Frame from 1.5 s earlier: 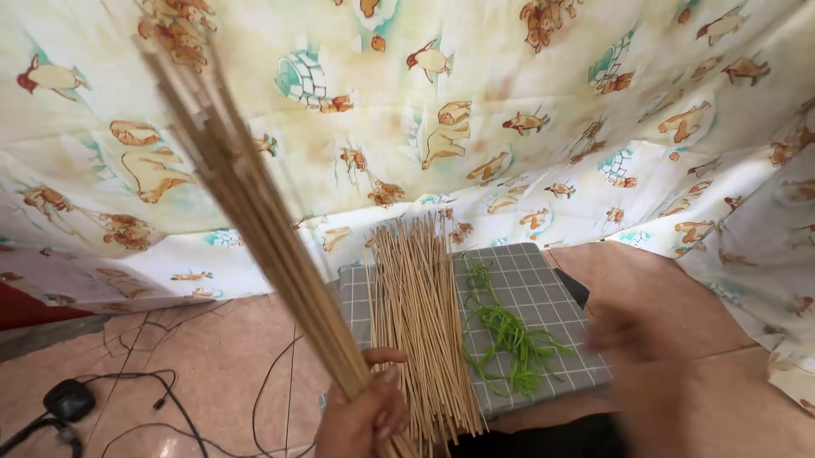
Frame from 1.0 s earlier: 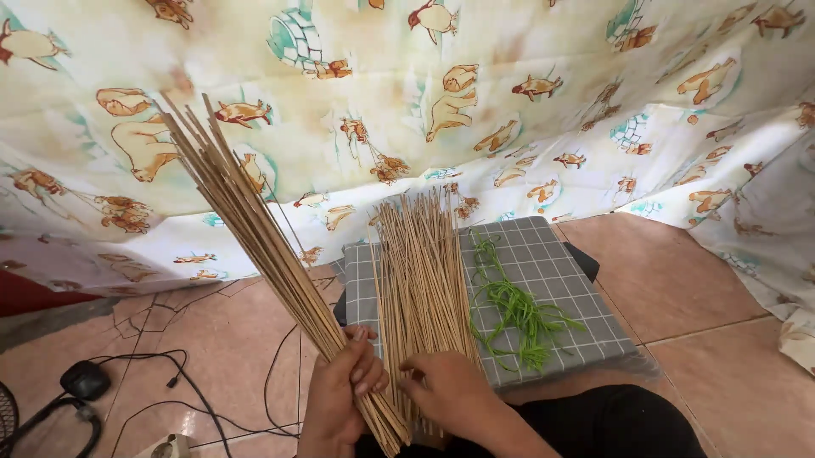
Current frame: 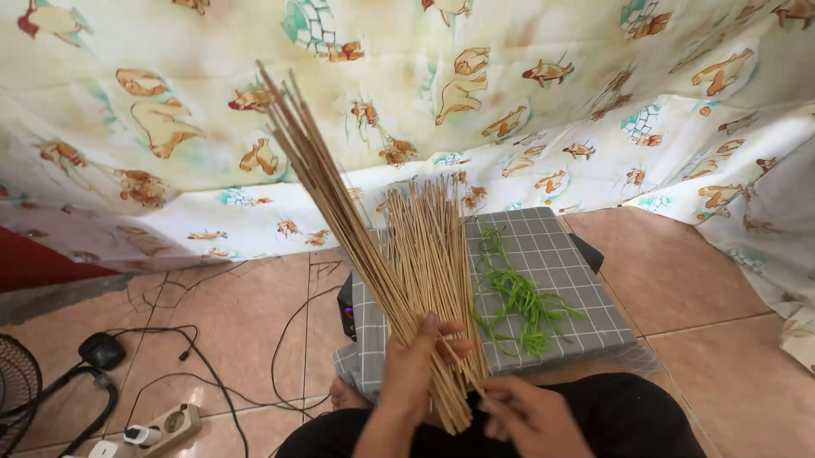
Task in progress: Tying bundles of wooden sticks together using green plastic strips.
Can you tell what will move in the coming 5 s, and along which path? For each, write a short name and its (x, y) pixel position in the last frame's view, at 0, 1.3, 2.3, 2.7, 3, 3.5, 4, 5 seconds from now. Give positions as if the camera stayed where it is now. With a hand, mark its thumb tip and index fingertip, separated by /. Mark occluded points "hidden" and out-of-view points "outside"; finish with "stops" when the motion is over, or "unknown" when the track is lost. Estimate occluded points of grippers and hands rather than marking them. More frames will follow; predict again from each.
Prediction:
bundle of wooden sticks: (363, 254) (374, 215) (340, 222) (353, 226) (318, 229) (349, 248) (355, 253) (375, 240)
green plastic strip: hidden (520, 286) (660, 291) (708, 274) (530, 366) (510, 383) (484, 379) (498, 371)
left hand: (428, 318)/(445, 321) (424, 298)/(426, 290) (416, 291)/(413, 287) (429, 294)/(436, 291) (428, 294)/(437, 293) (436, 305)/(447, 314) (439, 306)/(447, 313) (457, 320)/(471, 326)
right hand: (492, 410)/(480, 389) (513, 273)/(507, 264) (690, 293)/(644, 270) (673, 260)/(669, 259) (513, 320)/(547, 279) (464, 373)/(457, 380) (486, 349)/(458, 355) (457, 390)/(450, 387)

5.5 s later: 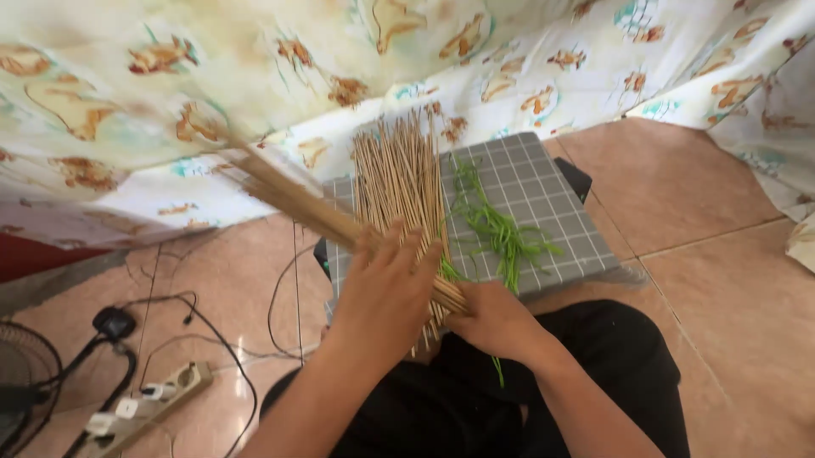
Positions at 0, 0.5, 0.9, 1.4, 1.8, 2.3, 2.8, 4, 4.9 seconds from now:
bundle of wooden sticks: (341, 226) (295, 316) (349, 349) (366, 360) (344, 365) (400, 376) (386, 322) (297, 348) (262, 349)
green plastic strip: (469, 299) (512, 298) (505, 295) (496, 286) (494, 301) (496, 311) (461, 283) (491, 333) (459, 332)
left hand: (421, 305)/(434, 245) (408, 333)/(402, 316) (448, 364)/(437, 353) (467, 367)/(433, 361) (467, 396)/(445, 333) (499, 421)/(483, 391) (461, 338)/(479, 323) (443, 335)/(435, 340) (408, 320)/(400, 314)
right hand: (449, 312)/(458, 319) (546, 236)/(472, 219) (577, 243)/(470, 229) (593, 231)/(475, 243) (574, 263)/(460, 296) (583, 267)/(452, 308) (531, 257)/(497, 204) (480, 264)/(471, 256) (508, 406)/(497, 392)

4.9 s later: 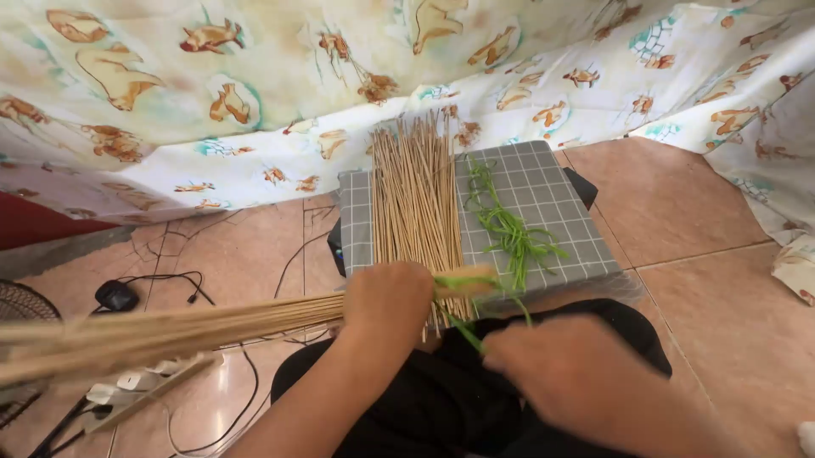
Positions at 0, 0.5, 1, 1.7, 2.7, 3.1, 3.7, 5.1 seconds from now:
bundle of wooden sticks: (274, 318) (300, 334) (321, 336) (296, 336) (365, 374) (452, 352) (445, 350) (439, 345)
green plastic strip: (461, 312) (445, 285) (462, 308) (478, 329) (469, 331) (488, 294) (463, 279) (484, 288)
left hand: (411, 302)/(405, 295) (405, 287)/(399, 291) (428, 308)/(420, 310) (438, 317)/(430, 325) (490, 357)/(446, 316) (471, 270)/(490, 286) (449, 260)/(458, 268) (481, 257)/(465, 254)
right hand: (504, 375)/(494, 362) (474, 376)/(467, 368) (476, 371)/(474, 377) (522, 365)/(515, 365) (475, 331)/(472, 333) (498, 303)/(501, 308) (478, 267)/(479, 291) (468, 276)/(456, 275)

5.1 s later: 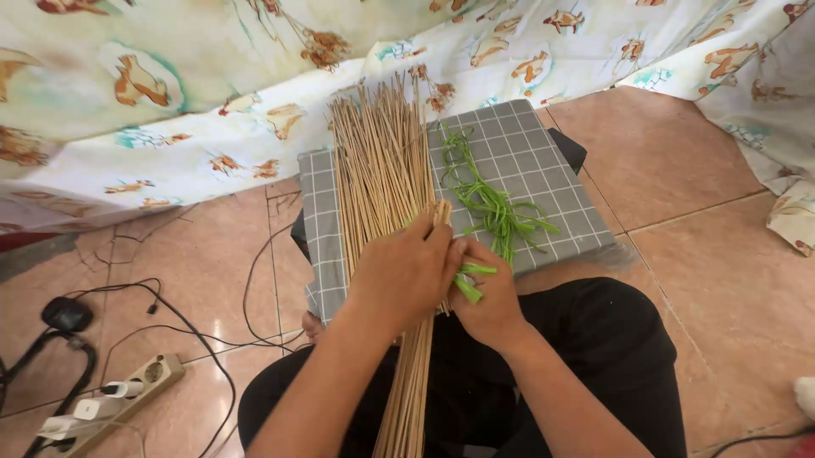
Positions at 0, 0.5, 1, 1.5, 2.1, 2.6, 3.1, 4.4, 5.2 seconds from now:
bundle of wooden sticks: (415, 350) (417, 344) (424, 350) (429, 347) (434, 346) (428, 352) (412, 340) (434, 343) (458, 340)
green plastic strip: (463, 277) (461, 258) (448, 266) (449, 260) (452, 260) (442, 260) (426, 271) (448, 282) (479, 299)
left hand: (458, 242)/(440, 237) (438, 234)/(432, 239) (427, 250)/(436, 256) (444, 273)/(447, 257) (446, 269)/(453, 264) (434, 266)/(445, 275) (403, 258)/(401, 256) (460, 297)/(426, 248) (491, 348)/(488, 342)
right hand: (444, 264)/(431, 264) (439, 264)/(440, 261) (451, 262)/(447, 261) (461, 243)/(450, 251) (474, 274)/(480, 197) (448, 276)/(441, 258) (462, 284)/(471, 296) (467, 242)/(483, 199) (504, 162)/(424, 195)

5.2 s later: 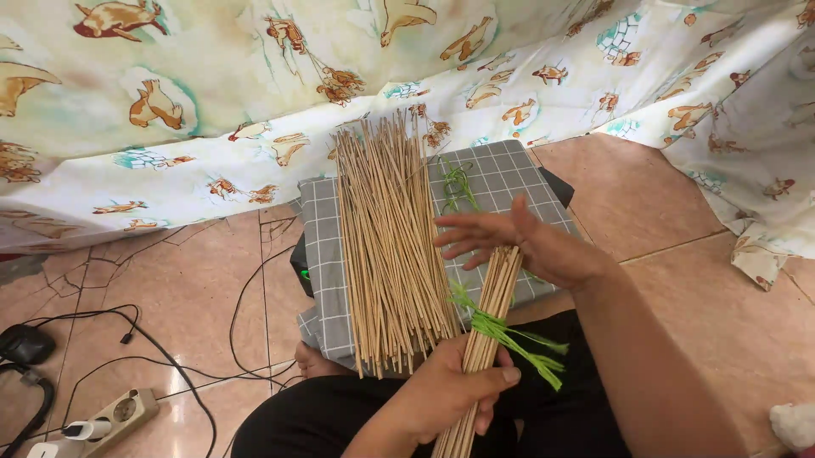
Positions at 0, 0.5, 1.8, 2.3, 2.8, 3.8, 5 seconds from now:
bundle of wooden sticks: (475, 369) (485, 382) (597, 204) (545, 197) (534, 179) (538, 195) (538, 195)
green plastic strip: (492, 327) (505, 332) (612, 288) (567, 243) stops
left hand: (509, 376)/(504, 370) (522, 385)/(520, 355) (334, 260)/(308, 247) (364, 272)/(341, 257) (378, 274)/(348, 262) (416, 304)/(409, 273) (422, 308)/(418, 279)
right hand: (529, 199)/(442, 226) (482, 268)/(466, 275) (618, 270)/(627, 237) (560, 236)/(570, 214) (557, 234)/(569, 214) (438, 315)/(448, 274) (438, 320)/(463, 272)

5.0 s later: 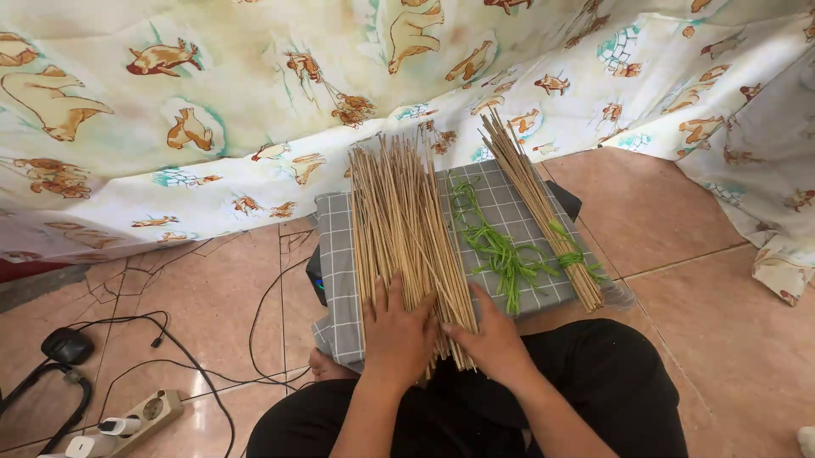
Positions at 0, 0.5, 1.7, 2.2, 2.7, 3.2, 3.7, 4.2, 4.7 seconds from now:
bundle of wooden sticks: (439, 267) (439, 273) (493, 261) (293, 201) (316, 208) (281, 201) (365, 200) (281, 198) (279, 209)
small bunch of wooden sticks: hidden hidden hidden hidden hidden (424, 266) (443, 265) (478, 260) (495, 255)
left hand: (434, 320)/(431, 292) (436, 320)/(433, 291) (445, 313)/(428, 281) (400, 276)/(413, 272) (358, 260)/(355, 252) (354, 266)/(362, 257) (376, 276)/(382, 282) (364, 270)/(379, 270) (355, 275)/(368, 273)
right hand: (450, 332)/(474, 286) (451, 340)/(468, 289) (577, 371)/(550, 317) (464, 327)/(464, 308) (424, 328)/(445, 295) (426, 320)/(443, 292) (465, 303)/(464, 291) (509, 318)/(507, 283) (527, 311)/(525, 275)

